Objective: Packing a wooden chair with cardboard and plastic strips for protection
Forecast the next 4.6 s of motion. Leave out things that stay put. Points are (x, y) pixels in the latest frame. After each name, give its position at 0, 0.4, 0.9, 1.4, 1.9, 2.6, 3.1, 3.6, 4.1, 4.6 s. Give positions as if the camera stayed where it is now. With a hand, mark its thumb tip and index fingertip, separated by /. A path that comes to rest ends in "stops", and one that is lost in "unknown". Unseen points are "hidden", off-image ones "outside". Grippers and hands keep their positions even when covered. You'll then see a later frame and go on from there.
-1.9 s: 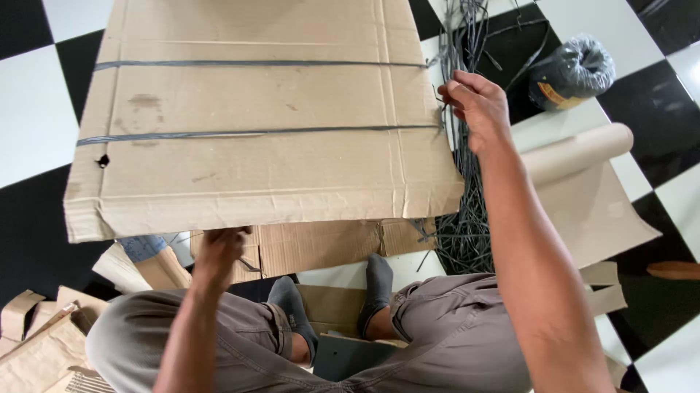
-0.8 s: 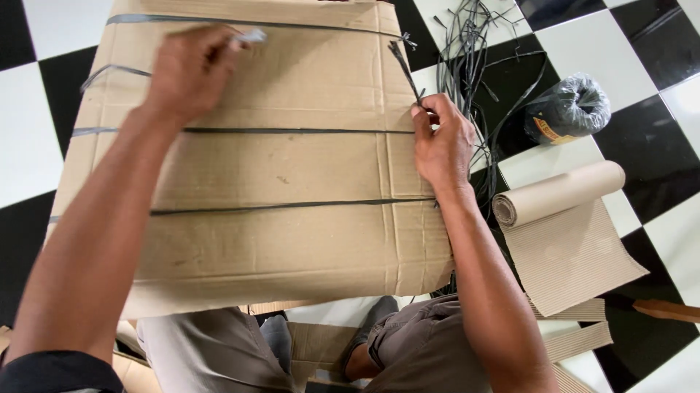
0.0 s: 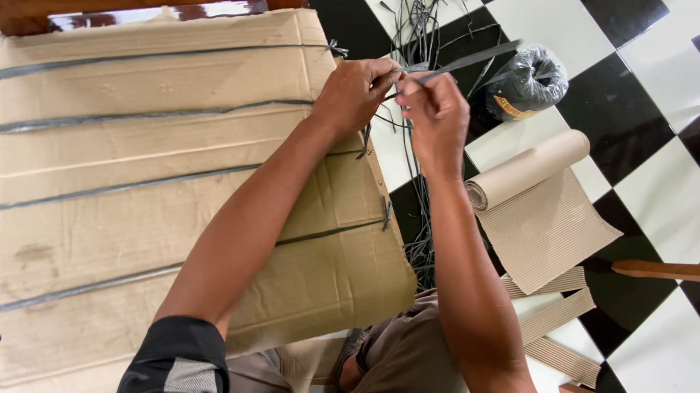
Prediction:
gray plastic strip: (224, 110) (218, 116) (211, 106) (216, 107) (210, 110) (205, 111) (205, 110) (209, 111) (211, 105) (212, 103)
left hand: (396, 76)/(398, 80) (394, 85)/(394, 74) (355, 82)/(360, 82) (369, 99)/(375, 94) (376, 91)/(373, 93) (364, 69)/(358, 77) (349, 99)/(355, 59) (340, 105)/(356, 71) (349, 94)/(345, 93) (347, 96)/(345, 97)
right hand: (407, 86)/(410, 87) (411, 77)/(411, 83) (431, 76)/(429, 75) (399, 58)/(398, 54) (377, 70)/(372, 61) (354, 98)/(361, 90) (353, 103)/(351, 100) (363, 94)/(360, 97) (367, 84)/(367, 91) (365, 83)/(363, 91)

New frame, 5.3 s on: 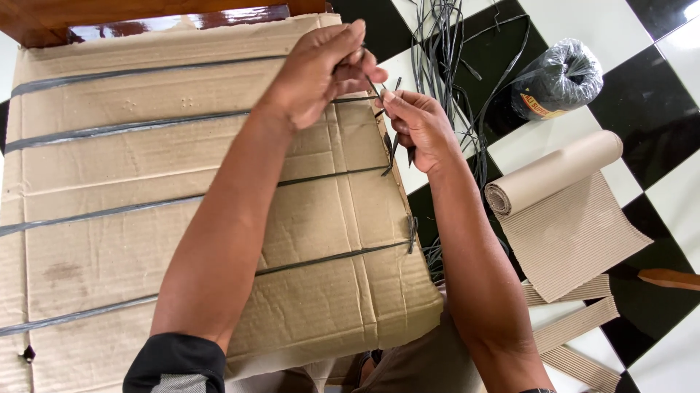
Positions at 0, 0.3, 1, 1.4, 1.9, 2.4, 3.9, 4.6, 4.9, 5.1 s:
left hand: (358, 29)/(356, 64) (349, 17)/(346, 54) (338, 15)/(336, 56) (375, 100)/(372, 93) (381, 110)/(367, 107) (361, 101)/(368, 89) (362, 101)/(378, 94) stops
right hand: (386, 94)/(380, 102) (384, 102)/(388, 108) (389, 113)/(387, 112) (387, 111)/(385, 113) (389, 109)/(389, 112) (393, 108)/(391, 112) (371, 106)/(371, 108) (382, 95)/(401, 105) (386, 99)/(382, 99) (381, 101)/(378, 99)

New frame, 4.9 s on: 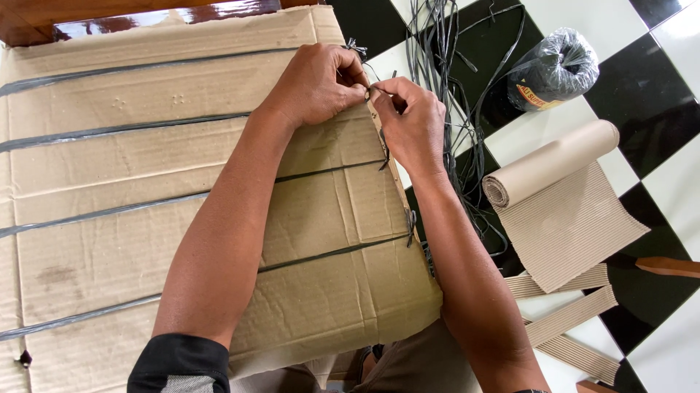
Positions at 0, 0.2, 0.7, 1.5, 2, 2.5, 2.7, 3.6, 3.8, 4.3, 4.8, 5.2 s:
left hand: (356, 96)/(362, 91) (355, 95)/(363, 91) (356, 93)/(361, 87) (352, 98)/(356, 95) (356, 89)/(354, 95) (365, 97)/(348, 119) (374, 107)/(363, 110) (386, 74)/(373, 89) (387, 70)/(376, 90) (377, 65)/(370, 90) (364, 101)/(382, 88) (362, 100)/(364, 94)
right hand: (376, 94)/(373, 95) (371, 97)/(369, 95) (377, 96)/(372, 99) (376, 95)/(377, 98) (386, 117)/(383, 118) (382, 116)/(380, 117) (385, 113)/(384, 115) (379, 113)/(380, 117) (373, 109)/(374, 117) (360, 118)/(362, 118) (372, 118)/(365, 125) (386, 115)/(382, 119)

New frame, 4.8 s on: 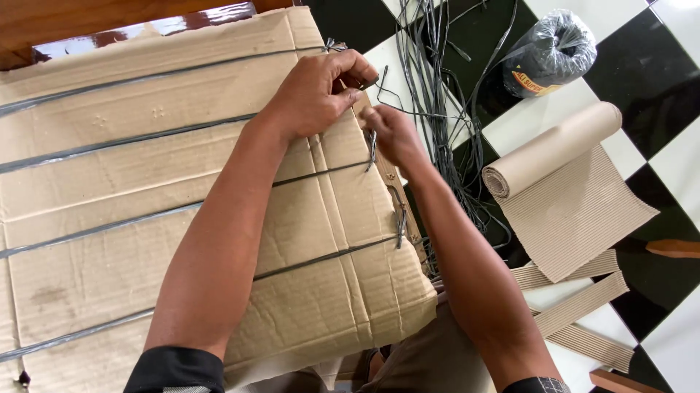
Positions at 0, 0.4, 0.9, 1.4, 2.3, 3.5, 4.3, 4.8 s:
gray plastic strip: (202, 123) (200, 122) (283, 114) stops
left hand: (355, 96)/(373, 81) (354, 94)/(354, 89) (362, 111)/(365, 99) (393, 299)/(406, 261) (370, 275)/(375, 254) (205, 340)/(198, 314) (373, 294)/(366, 289) (381, 278)/(383, 268)
right hand: (366, 111)/(360, 119) (379, 108)/(376, 112) (394, 139)/(392, 134) (416, 221)/(404, 198) (391, 262)/(379, 237) (328, 297)/(303, 289) (351, 299)/(345, 278) (471, 202)/(467, 194)

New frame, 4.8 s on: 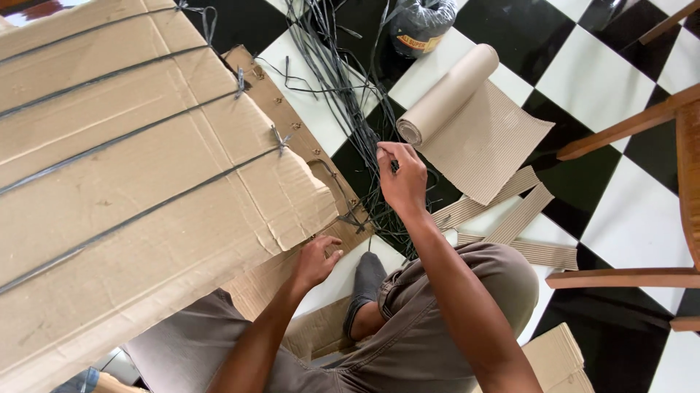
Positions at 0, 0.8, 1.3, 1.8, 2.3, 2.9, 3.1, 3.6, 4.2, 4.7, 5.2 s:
gray plastic strip: hidden hidden hidden hidden hidden (372, 137) (373, 144) (356, 181) (345, 203) (377, 216) (345, 217)
left hand: (339, 254)/(340, 245) (341, 261)/(339, 250) (352, 265)/(341, 247) (346, 281)/(337, 257) (354, 267)/(343, 244) (338, 251)/(328, 231) (351, 241)/(341, 223) (352, 233)/(344, 220) (338, 220)/(344, 221) (347, 274)/(342, 278) (341, 229)/(345, 239)
right hand: (384, 150)/(379, 145) (361, 211)/(364, 209) (359, 207)/(361, 199) (362, 162)/(370, 155) (362, 160)/(358, 151) (368, 159)/(371, 149) (373, 156)/(371, 149) (354, 206)/(361, 194) (341, 308)/(342, 306) (388, 200)/(373, 199) (341, 289)/(343, 288)

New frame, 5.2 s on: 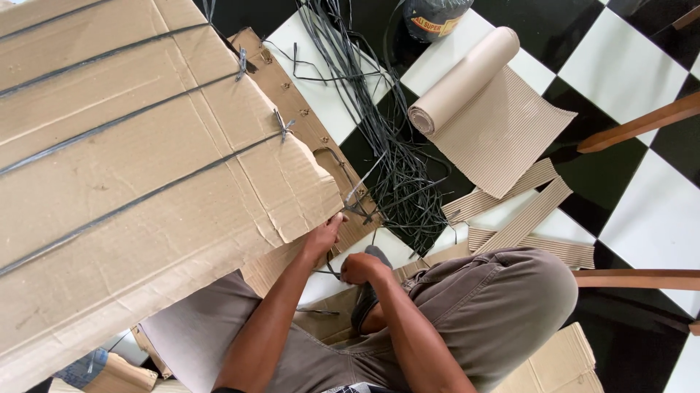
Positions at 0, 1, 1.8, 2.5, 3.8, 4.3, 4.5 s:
gray plastic strip: (348, 205) (305, 281) (198, 301) outside (5, 246) outside (47, 274)
left hand: (343, 217)/(348, 228) (273, 254)/(265, 259) (134, 344)/(139, 336) outside outside (96, 218)/(97, 213) (177, 204)/(181, 198)
right hand: (342, 278)/(344, 277) (287, 275)/(293, 275) (224, 273)/(234, 273) (331, 187)/(346, 191) (365, 109)/(357, 94) (362, 120)/(357, 107) (369, 112)/(367, 112)

